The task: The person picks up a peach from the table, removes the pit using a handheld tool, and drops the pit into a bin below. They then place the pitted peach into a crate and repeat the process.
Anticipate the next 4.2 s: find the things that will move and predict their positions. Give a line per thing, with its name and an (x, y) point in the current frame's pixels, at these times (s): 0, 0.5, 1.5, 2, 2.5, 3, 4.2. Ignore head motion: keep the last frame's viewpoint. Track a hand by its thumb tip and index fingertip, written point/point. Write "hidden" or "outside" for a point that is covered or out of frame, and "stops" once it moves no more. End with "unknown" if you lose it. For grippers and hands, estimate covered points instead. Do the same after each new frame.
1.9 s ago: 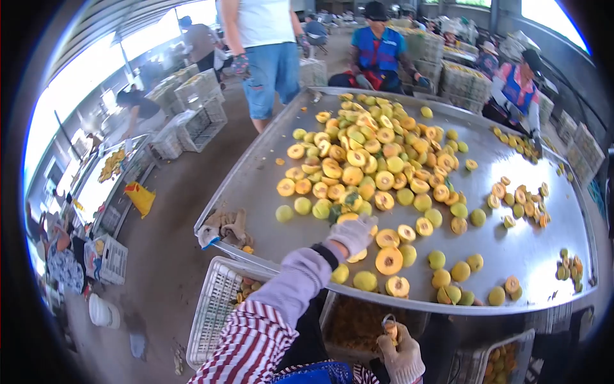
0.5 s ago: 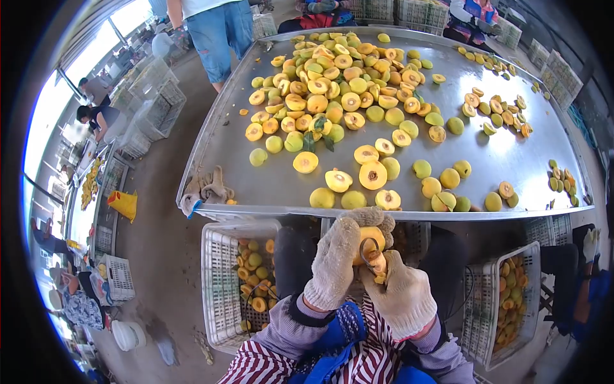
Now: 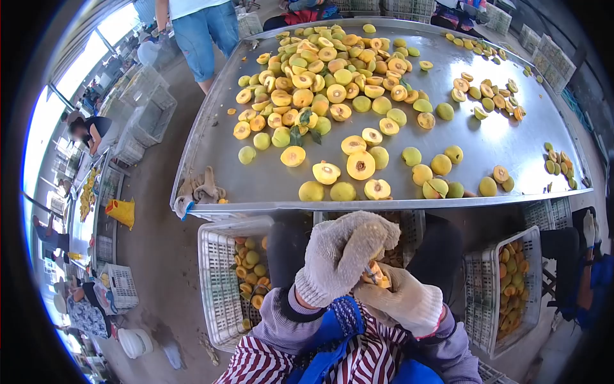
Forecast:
pitting tool with metal loop and wooden handle: (376, 274) (395, 277) (383, 236) (380, 250) (381, 266) (397, 270) (411, 293)
yellow peach half: (376, 253) (342, 231) hidden hidden hidden hidden hidden
yellow peach half: (326, 173) (326, 173) (355, 199) (363, 231) (383, 247) (397, 243) (398, 234)
left hand: (375, 229)/(387, 230) (327, 196)/(355, 206) (361, 201)/(354, 175) (350, 201)/(376, 206) (394, 230)/(390, 225) (400, 233)/(399, 211) (374, 201)/(408, 200)
right hand: (353, 287)/(355, 287) (382, 299)/(384, 304) (369, 250)/(380, 243) (365, 266)/(383, 257) (370, 280)/(378, 268) (381, 285)/(371, 285) (405, 316)/(398, 320)

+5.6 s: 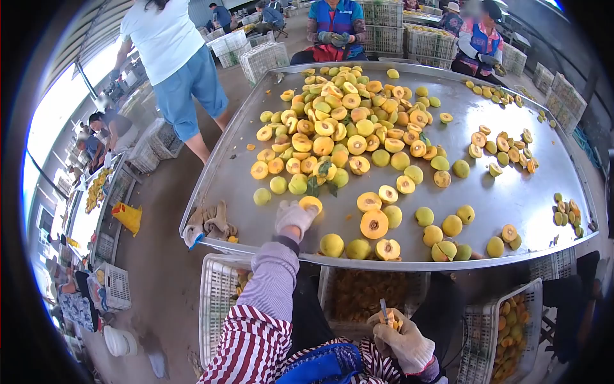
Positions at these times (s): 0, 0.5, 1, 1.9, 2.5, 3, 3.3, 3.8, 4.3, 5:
pitting tool with metal loop and wooden handle: (388, 316) (368, 303) (372, 314) (394, 352) (402, 336) (403, 309) (407, 308) (399, 306) (392, 313) (373, 321)
yellow peach half: (310, 205) (337, 259) (369, 300) hidden hidden hidden hidden hidden hidden hidden
yellow peach half: (388, 250) (388, 250) (388, 250) (388, 250) (388, 250) (388, 250) (399, 248) (409, 252) (362, 245) (353, 296)
left hand: (310, 210)/(295, 201) (334, 250)/(344, 235) (349, 293)/(375, 271) (412, 331)/(418, 319) (285, 276)/(280, 264) (400, 280)/(395, 267) (399, 253)/(385, 236) (403, 259)/(401, 241) (355, 252)/(359, 235) (345, 293)/(360, 267)
right hand: (373, 329)/(371, 322) (356, 318)/(359, 312) (357, 329)/(373, 320) (377, 365)/(377, 371) (394, 355)/(388, 360) (397, 320)/(396, 319) (398, 320)/(399, 312) (386, 322)/(398, 304) (376, 326)/(386, 308) (362, 343)/(377, 319)

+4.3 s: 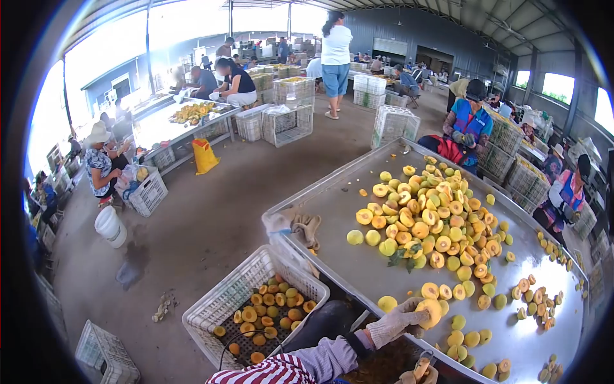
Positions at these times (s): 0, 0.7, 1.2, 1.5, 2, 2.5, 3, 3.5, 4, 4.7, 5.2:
pitting tool with metal loop and wooden handle: (422, 367) (416, 363) (414, 374) (412, 380) outside outside outside (414, 369) (423, 369) (424, 379) (432, 381)
yellow peach half: (429, 313) (421, 338) (431, 355) (441, 363) (434, 361) (429, 359) (423, 358) hidden hidden hidden hidden
large yellow peach half: (429, 308) (429, 308) (429, 308) (429, 308) (429, 308) (429, 308) (429, 308) (433, 310) (437, 331) (436, 356) (430, 366)
left hand: (425, 314)/(428, 306) (423, 332)/(433, 323) (428, 345)/(437, 339) (446, 347)/(447, 347) (448, 375)/(456, 365) outside/(464, 372) (433, 333)/(433, 346) (437, 309)/(446, 296) (453, 335)/(458, 320) (441, 360)/(462, 344) (448, 353)/(448, 346)
right hand: (407, 371)/(418, 362) (402, 374)/(418, 363) (400, 378)/(413, 374) (397, 382)/(404, 377) outside outside outside (406, 377)/(405, 375) (415, 376)/(417, 377) (416, 381)/outside outside

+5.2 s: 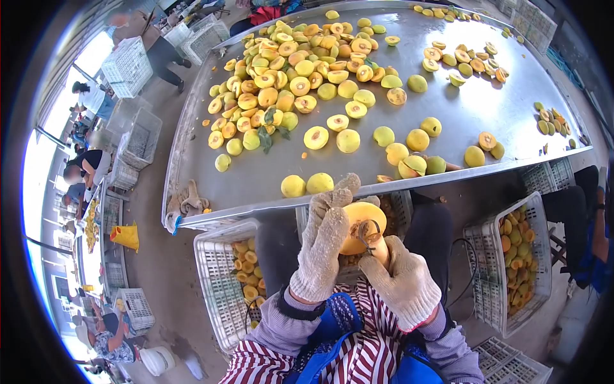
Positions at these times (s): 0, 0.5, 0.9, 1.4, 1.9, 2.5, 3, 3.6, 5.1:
pitting tool with metal loop and wooden handle: (376, 246) (382, 257) (389, 257) (381, 265) (375, 267) (383, 269) (366, 267) (384, 255) (377, 290)
large yellow peach half: (361, 227) (377, 225) hidden hidden hidden hidden (349, 244) (330, 242) (365, 262)
left hand: (335, 212)/(349, 192) (370, 237)/(371, 202) (378, 226)/(382, 207) (382, 233)/(383, 212) (377, 238)/(374, 210) (395, 234)/(392, 217) (348, 214)/(368, 211) (327, 248)/(334, 217) (388, 268)/(381, 228)
right hand: (361, 263)/(375, 256) (361, 265)/(359, 266) (370, 269)/(375, 284) (360, 280)/(366, 294) (352, 273)/(357, 278) (361, 284)/(365, 299) (354, 278)/(356, 278) (363, 270)/(373, 266) (356, 299)/(363, 314)

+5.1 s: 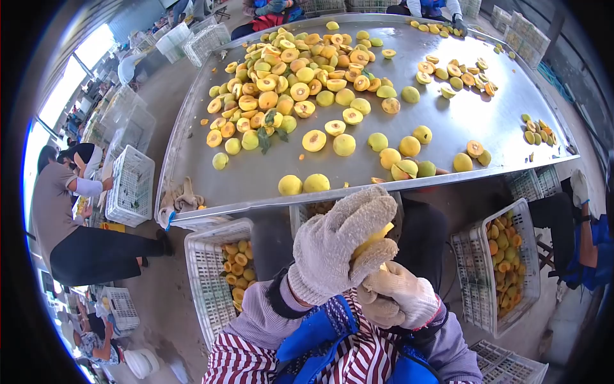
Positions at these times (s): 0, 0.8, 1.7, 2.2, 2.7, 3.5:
pitting tool with metal loop and wooden handle: (382, 269) (358, 294) (417, 215) hidden hidden hidden
large yellow peach half: (372, 240) (364, 217) hidden hidden hidden hidden
left hand: (394, 242)/(388, 205) (338, 185)/(370, 182) (202, 217)/(188, 196) unknown
right hand: (363, 277)/(369, 294) (350, 321)/(353, 325) (402, 225)/(405, 232) unknown

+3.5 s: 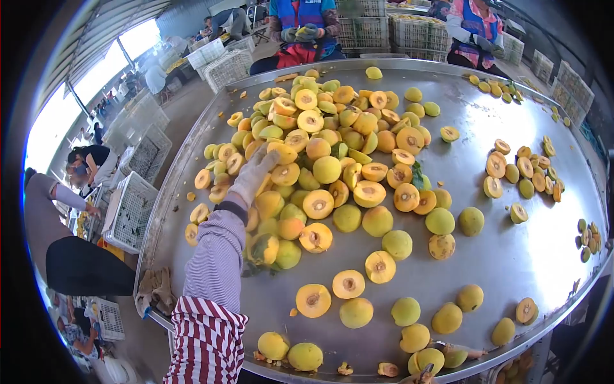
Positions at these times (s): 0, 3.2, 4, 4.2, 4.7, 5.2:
heap of yellow-green peach halves: (317, 158) (302, 122) stops

